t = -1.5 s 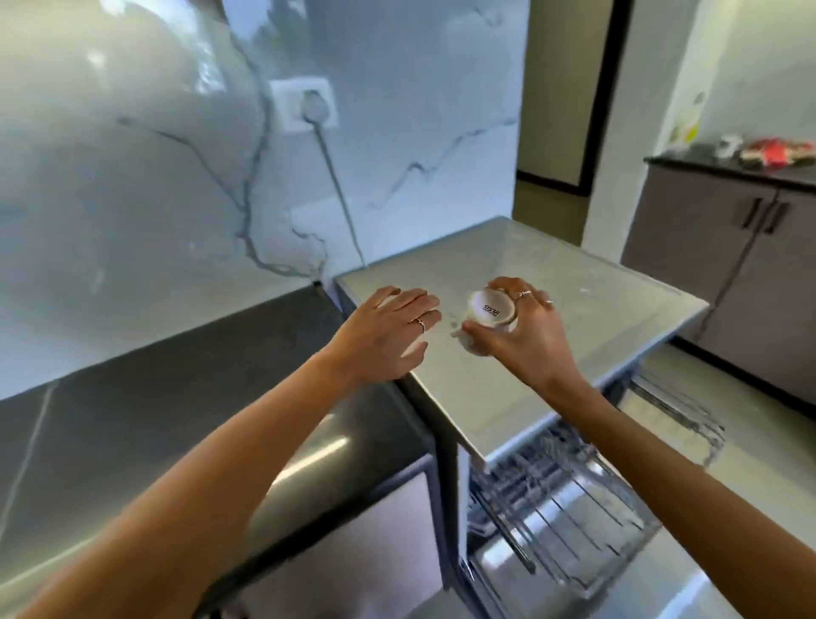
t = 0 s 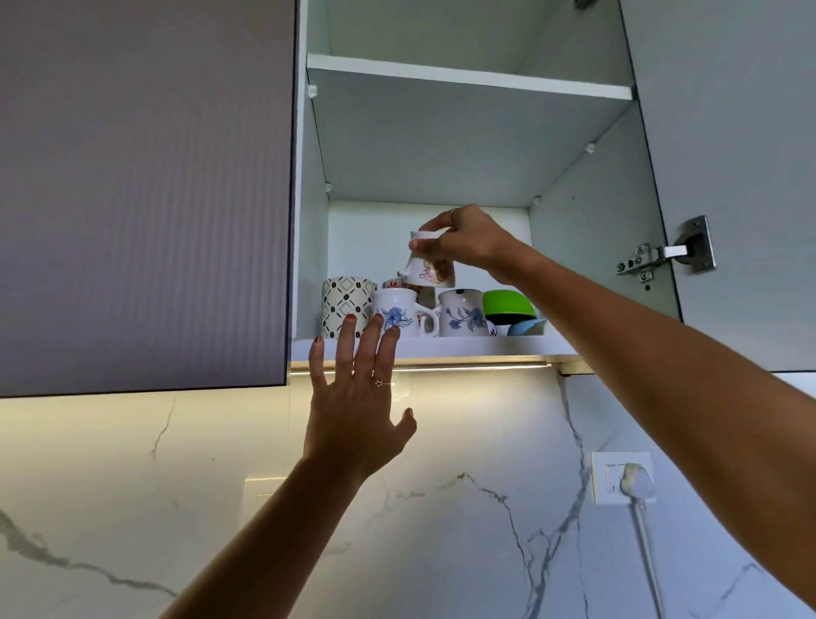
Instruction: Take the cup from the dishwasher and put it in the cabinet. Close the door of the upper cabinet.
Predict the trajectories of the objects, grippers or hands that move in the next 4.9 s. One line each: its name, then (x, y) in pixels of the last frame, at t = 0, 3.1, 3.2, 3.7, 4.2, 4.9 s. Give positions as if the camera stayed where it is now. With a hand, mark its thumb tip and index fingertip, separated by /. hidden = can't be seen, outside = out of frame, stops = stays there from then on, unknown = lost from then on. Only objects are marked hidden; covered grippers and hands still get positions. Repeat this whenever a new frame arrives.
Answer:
upper cabinet door with paper drawing: (733, 179) (733, 179) (730, 177) (702, 159) (600, 96) (524, 209)

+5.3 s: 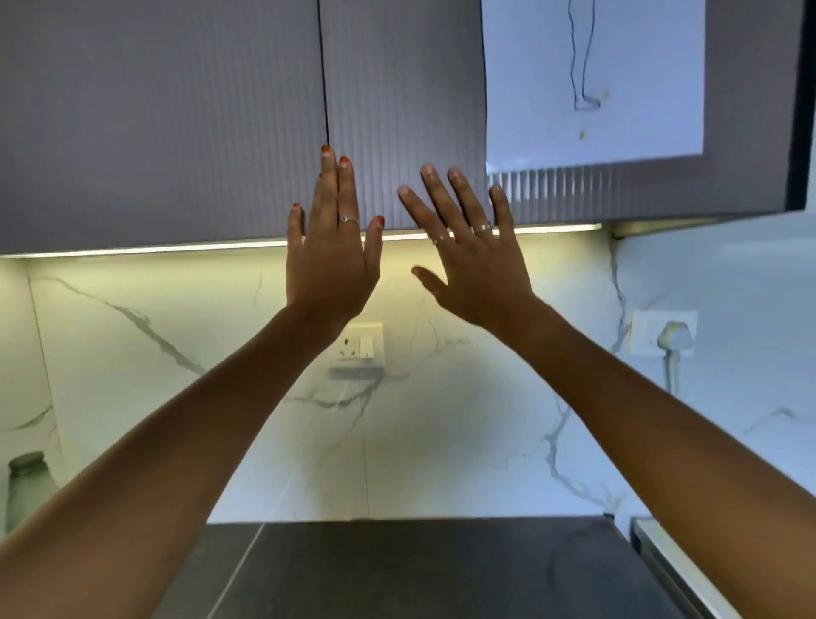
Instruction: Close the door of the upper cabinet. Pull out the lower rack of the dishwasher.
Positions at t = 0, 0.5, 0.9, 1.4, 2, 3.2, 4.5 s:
left hand: (382, 216)/(344, 163) outside/(733, 598) unknown
right hand: (411, 269)/(413, 193) outside unknown

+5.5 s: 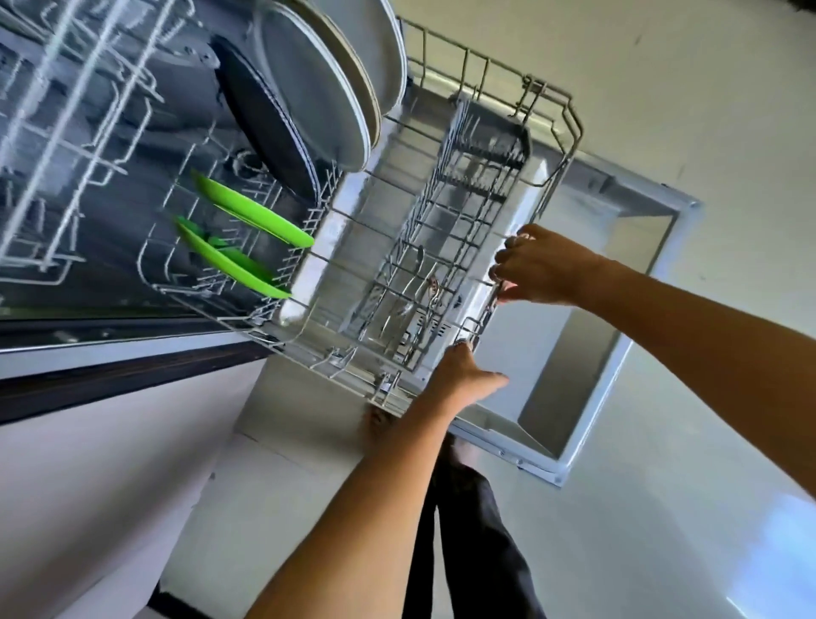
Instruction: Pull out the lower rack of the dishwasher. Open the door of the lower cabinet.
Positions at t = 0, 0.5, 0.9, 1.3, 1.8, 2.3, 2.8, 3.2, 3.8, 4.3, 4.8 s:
lower dishwasher wire rack: (376, 223) (413, 240) (407, 241) (400, 260) stops
lower cabinet door with black handle: (115, 479) (115, 479) (115, 479) (115, 479) (115, 479) (115, 479) (115, 479) outside outside (51, 536) (151, 459)
left hand: (504, 376)/(471, 352) (564, 406)/(515, 363) (531, 371)/(509, 338) (424, 331)/(419, 319) (287, 461)/(285, 444) outside outside unknown
right hand: (494, 295)/(490, 271) (542, 322)/(535, 292) (538, 329)/(533, 292) (490, 315)/(492, 288) (419, 412)/(400, 400) outside outside outside outside unknown

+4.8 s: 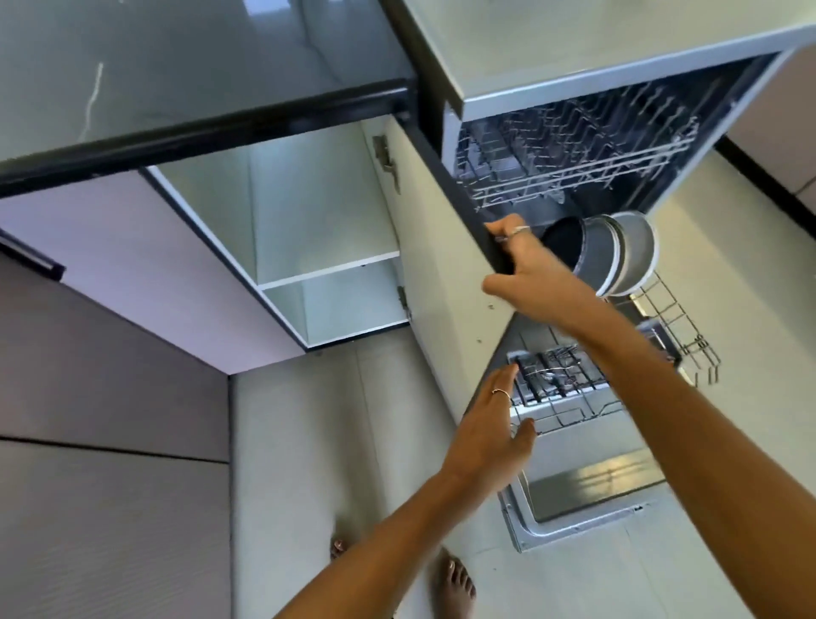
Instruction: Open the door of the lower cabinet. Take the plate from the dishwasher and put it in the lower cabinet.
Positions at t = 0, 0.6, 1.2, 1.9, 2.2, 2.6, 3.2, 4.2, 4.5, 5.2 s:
lower cabinet door with black handle: (453, 274) (444, 264) (424, 258) stops
green plastic plate: (488, 285) (488, 285) (488, 285) (488, 285) (488, 285) (488, 282) (480, 288) (564, 328) (580, 336) (501, 489)
green divided plastic plate: (519, 276) (519, 276) (519, 276) (519, 276) (519, 276) (519, 276) (516, 269) (586, 304) (601, 317) (506, 467)
left hand: (540, 411)/(516, 355) (558, 384)/(543, 355) (579, 367)/(553, 343) (567, 312)/(558, 309) (537, 297)/(522, 291) (513, 282)/(502, 256) (496, 274)/(494, 268) (560, 293)/(550, 265) (567, 281)/(560, 272) (457, 476)/(461, 474)
right hand: (484, 285)/(479, 242) (478, 276)/(480, 231) (592, 269)/(573, 291) (591, 341)/(584, 346) (571, 337)/(566, 342) (544, 314)/(554, 294) (524, 285)/(522, 285) (600, 326)/(590, 321) (636, 335)/(644, 331) (550, 456)/(544, 455)

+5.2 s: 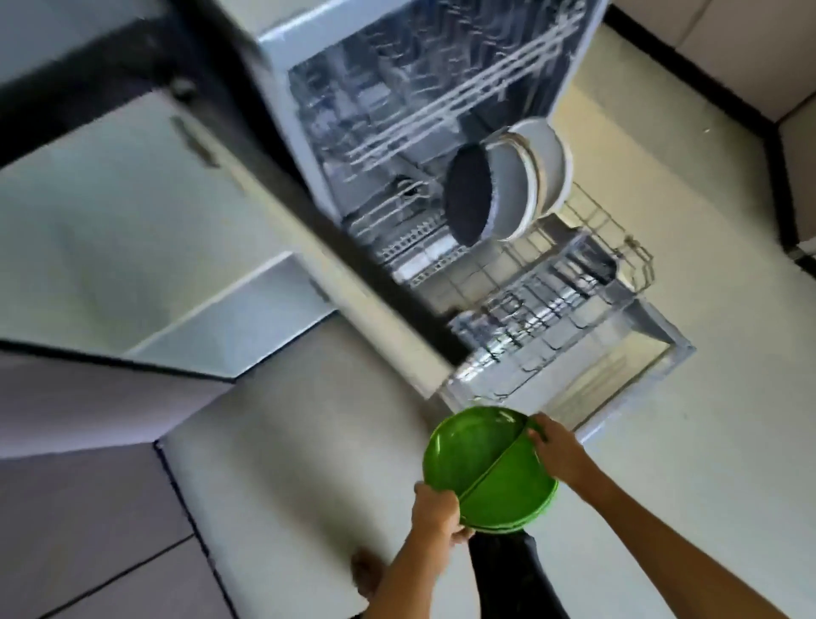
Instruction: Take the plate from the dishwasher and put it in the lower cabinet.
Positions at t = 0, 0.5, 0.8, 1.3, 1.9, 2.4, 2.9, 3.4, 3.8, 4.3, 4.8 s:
green plastic plate: (491, 476) (277, 452) (225, 323) (168, 212) (173, 180) hidden hidden hidden hidden hidden hidden
green divided plastic plate: (491, 467) (245, 458) (195, 323) (152, 209) (158, 176) stops
left hand: (444, 498)/(447, 489) (213, 508)/(215, 481) (157, 370)/(149, 354) (119, 283)/(95, 272) (121, 287)/(98, 269) (151, 313)/(112, 288) (333, 466)/(309, 419) (510, 451)/(493, 416) (561, 339)/(536, 308) (512, 242)/(482, 227) (485, 242)/(456, 228)
right hand: (531, 432)/(524, 429) (298, 451)/(292, 459) (249, 329)/(245, 325) (189, 232)/(178, 224) (185, 216)/(189, 203) (199, 264)/(197, 260) (354, 476)/(345, 466) (511, 455)/(499, 453) (561, 382)/(553, 385) (527, 245)/(528, 249) (498, 199)/(498, 200)

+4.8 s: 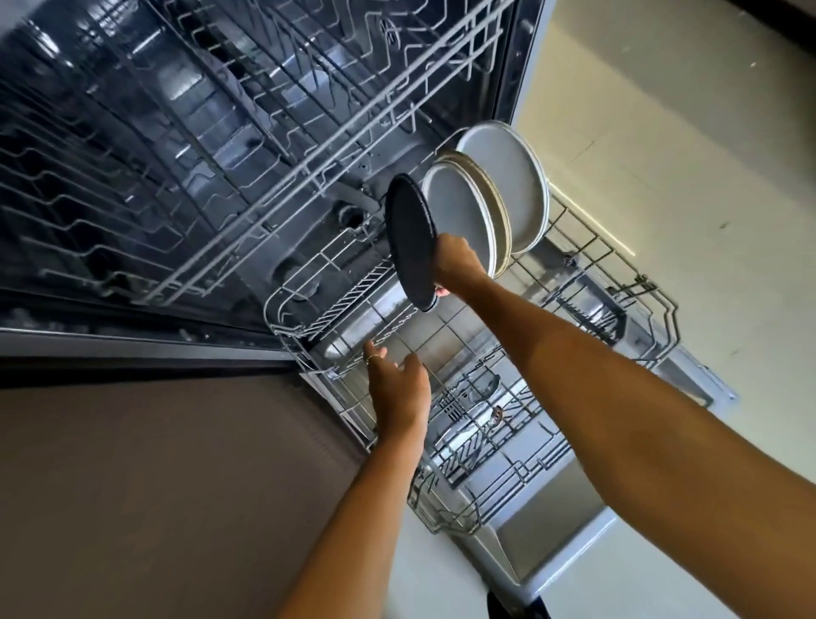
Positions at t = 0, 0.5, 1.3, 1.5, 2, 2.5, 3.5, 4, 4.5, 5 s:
dark speckled plate: (411, 243) (432, 326) (394, 368) (381, 370) (394, 407) hidden hidden hidden hidden hidden
white rimmed plate: (459, 214) (459, 214) (458, 233) (484, 271) (515, 412) outside outside outside outside outside
left hand: (404, 357)/(365, 333) (387, 358)/(391, 377) (357, 376)/(351, 377) (340, 384)/(336, 380) (402, 424)/(415, 429) outside outside outside (10, 481)/(25, 467) (42, 569)/(56, 535)
right hand: (432, 262)/(436, 258) (502, 316)/(494, 321) (492, 239)/(489, 237) (499, 243)/(507, 249) (609, 361)/(593, 376) outside/(560, 593) (151, 615)/(141, 618) (85, 426)/(96, 419) (76, 394)/(100, 378) (102, 468)/(116, 422)

